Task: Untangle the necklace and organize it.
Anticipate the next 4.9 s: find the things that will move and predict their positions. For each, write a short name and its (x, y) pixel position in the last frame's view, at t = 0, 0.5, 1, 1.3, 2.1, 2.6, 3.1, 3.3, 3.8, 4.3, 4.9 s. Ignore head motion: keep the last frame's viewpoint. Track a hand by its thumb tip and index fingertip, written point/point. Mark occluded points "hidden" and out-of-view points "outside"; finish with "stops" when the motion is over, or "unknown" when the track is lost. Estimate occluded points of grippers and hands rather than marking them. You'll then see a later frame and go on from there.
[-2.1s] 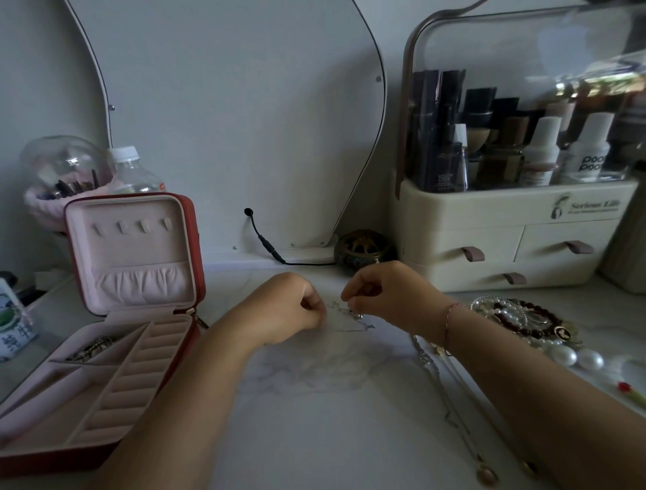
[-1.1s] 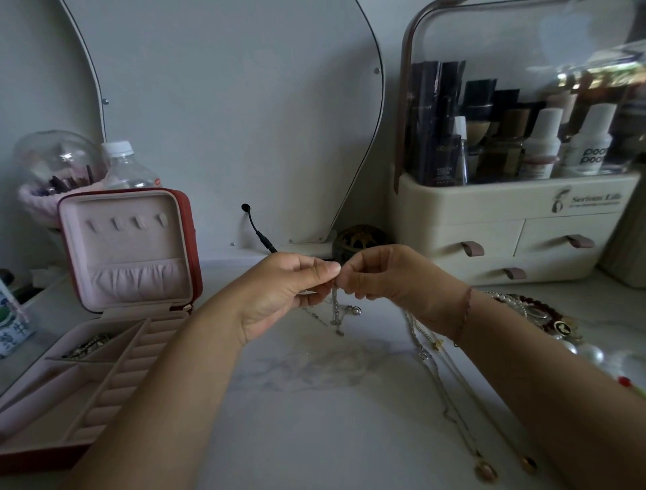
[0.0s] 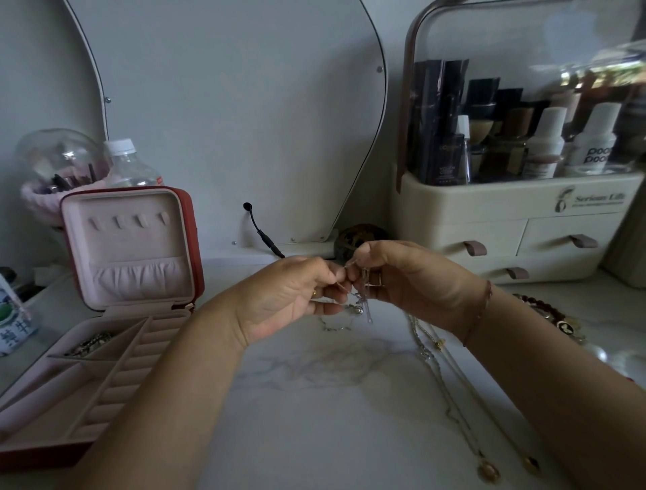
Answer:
silver chain necklace with silver pendant: (356, 302) (357, 304) (354, 294) (358, 310) (365, 322) (365, 322) (360, 327) (361, 327) (363, 328) (362, 312) (357, 311)
thin silver beaded necklace: (339, 313) (365, 288) (351, 269) (342, 263) (300, 298) (299, 283) (307, 297) (300, 290) (296, 276) (328, 294) (344, 309)
left hand: (337, 282)/(340, 285) (347, 260)/(351, 261) (332, 238)/(318, 254) (302, 221)/(288, 242) (268, 208)/(279, 186) (241, 219)/(252, 200) (304, 208)/(315, 184) (300, 203)/(318, 178) (287, 208)/(302, 187) (323, 264)/(325, 268) (355, 273)/(355, 268)
right hand: (360, 266)/(354, 273) (363, 247)/(366, 253) (364, 238)/(375, 261) (366, 230)/(385, 258) (362, 287)/(373, 298) (377, 299)/(398, 310) (346, 317)/(340, 311) (322, 323)/(307, 297) (326, 303)/(316, 307) (356, 252)/(355, 257) (355, 260)/(346, 264)

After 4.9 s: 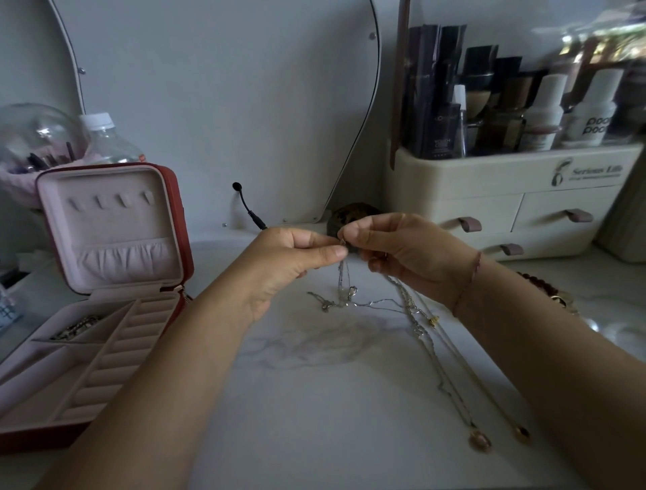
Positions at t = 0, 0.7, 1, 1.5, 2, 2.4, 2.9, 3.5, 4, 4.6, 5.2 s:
silver chain necklace with silver pendant: (349, 289) (348, 288) (349, 288) (349, 287) (350, 287) (353, 289) (365, 295) (359, 292) (349, 287) stops
thin silver beaded necklace: (336, 287) (336, 281) (337, 283) (339, 283) (339, 300) (341, 303) (346, 305) (348, 305) (340, 300) (337, 294) (339, 294)
left hand: (347, 250)/(347, 246) (323, 221)/(334, 232) (331, 227)/(341, 239) (328, 232)/(334, 244) (335, 239)/(347, 232) (354, 284)/(362, 273) (363, 287)/(368, 275) (365, 266)/(371, 264) (339, 233)/(346, 238) (342, 232)/(343, 234) (336, 238)/(337, 223)
right hand: (347, 237)/(339, 242) (343, 233)/(340, 238) (337, 232)/(338, 235) (347, 224)/(347, 237) (348, 223)/(346, 233) (354, 213)/(356, 221) (359, 204)/(366, 209) (364, 212)/(367, 219) (371, 226)/(371, 235) (337, 242)/(339, 245) (342, 249)/(342, 246)

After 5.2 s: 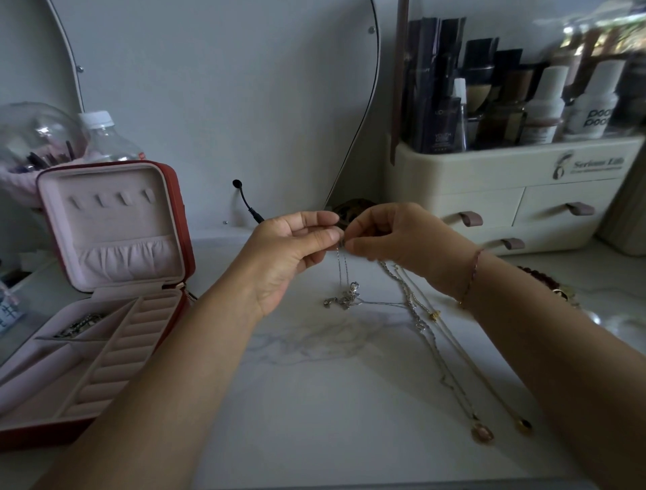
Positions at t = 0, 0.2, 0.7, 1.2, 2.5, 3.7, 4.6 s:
silver chain necklace with silver pendant: (350, 285) (351, 287) (351, 279) (324, 263) (342, 285) (325, 253) (329, 269)
thin silver beaded necklace: (340, 290) (339, 289) (305, 221) (318, 236) (345, 277) (325, 288) (347, 278)
left hand: (338, 234)/(338, 219) (334, 228)/(335, 209) (274, 204)/(271, 197) (264, 211)/(262, 207) (334, 310)/(335, 292) (307, 194)/(317, 208) (310, 209)/(303, 222)
right hand: (344, 245)/(343, 242) (336, 262)/(330, 258) (358, 222)/(357, 230) (388, 168)/(376, 172) (359, 243)/(350, 244) (325, 268)/(319, 267) (355, 215)/(351, 227)

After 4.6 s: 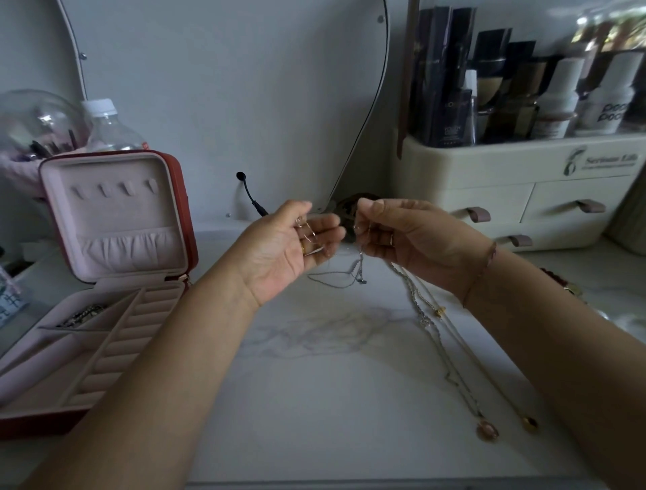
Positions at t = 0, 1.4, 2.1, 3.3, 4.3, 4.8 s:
silver chain necklace with silver pendant: (333, 263) (319, 220) (310, 232) (317, 269) (384, 280) (394, 278)
thin silver beaded necklace: (351, 273) (339, 218) (332, 224) (293, 227) (316, 198) (332, 245)
left hand: (315, 202)/(308, 215) (293, 212)/(283, 219) (275, 191)/(254, 209) (245, 156)/(264, 170) (293, 185)/(296, 201) (322, 223)/(328, 237)
right hand: (361, 208)/(356, 221) (391, 198)/(357, 170) (387, 203)/(353, 167) (362, 283)/(355, 299) (363, 217)/(348, 231) (366, 198)/(360, 209)

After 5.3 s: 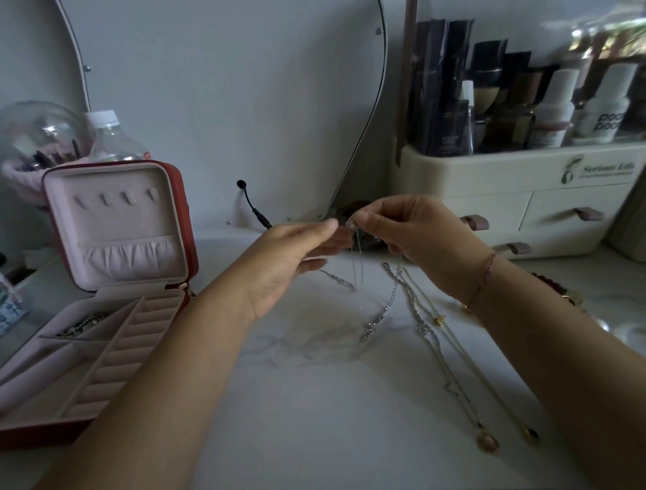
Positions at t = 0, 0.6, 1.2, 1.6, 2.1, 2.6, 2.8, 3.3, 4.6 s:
silver chain necklace with silver pendant: (394, 285) (394, 287) (392, 287) (376, 280) (369, 278) (389, 292) (389, 310) (406, 353) (408, 358)
thin silver beaded necklace: (348, 278) (342, 275) (340, 291) (342, 302) stops
left hand: (338, 224)/(351, 235) (330, 217)/(339, 219) (347, 241)/(344, 241) (372, 257)/(379, 244) (377, 255)/(387, 250) (334, 262)/(334, 264) (340, 252)/(339, 254) (366, 248)/(369, 246) (300, 242)/(312, 250)
right hand: (357, 214)/(351, 224) (358, 212)/(350, 224) (363, 204)/(361, 220) (362, 206)/(364, 217) (404, 198)/(397, 207) (478, 357)/(470, 349) (465, 409)/(454, 408) (456, 443)/(447, 445) (362, 388)/(367, 325)

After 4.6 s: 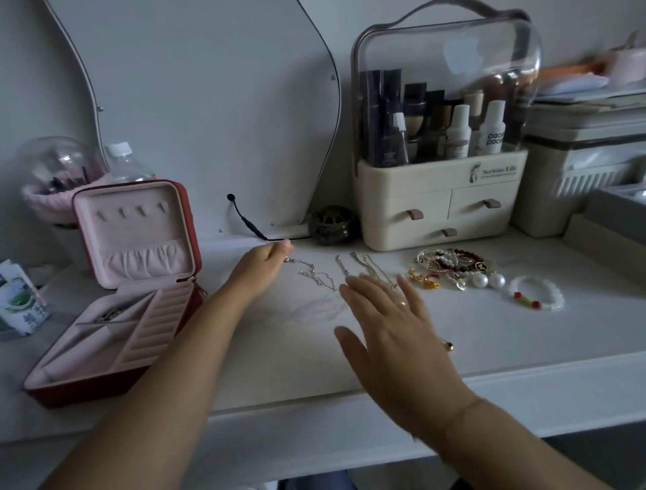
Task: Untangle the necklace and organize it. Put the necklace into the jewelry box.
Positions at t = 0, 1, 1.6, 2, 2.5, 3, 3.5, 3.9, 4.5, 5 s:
thin silver beaded necklace: (314, 274) (309, 284) (337, 309) (346, 315) (347, 311) (351, 308) (352, 308) (352, 308) (352, 308) hidden
red jewelry box with pink lining: (131, 293) (131, 293) (131, 293) (131, 293) (131, 293) (131, 293) (131, 293) (138, 292) (229, 276) (270, 272)
left hand: (284, 239)/(294, 246) (274, 225)/(304, 247) (330, 262)/(333, 267) (331, 268)/(330, 252) (316, 248)/(323, 244) (326, 265)/(327, 252) (241, 226)/(247, 215) (69, 304)/(91, 305) (183, 287)/(200, 276) (230, 276)/(244, 275)
right hand: (334, 319)/(337, 284) (263, 372)/(269, 305) (323, 413)/(331, 363) (347, 417)/(354, 359) (363, 399)/(365, 353) (354, 414)/(368, 353) (252, 337)/(280, 279) (154, 324)/(161, 297) (274, 305)/(261, 294) (323, 301)/(309, 301)

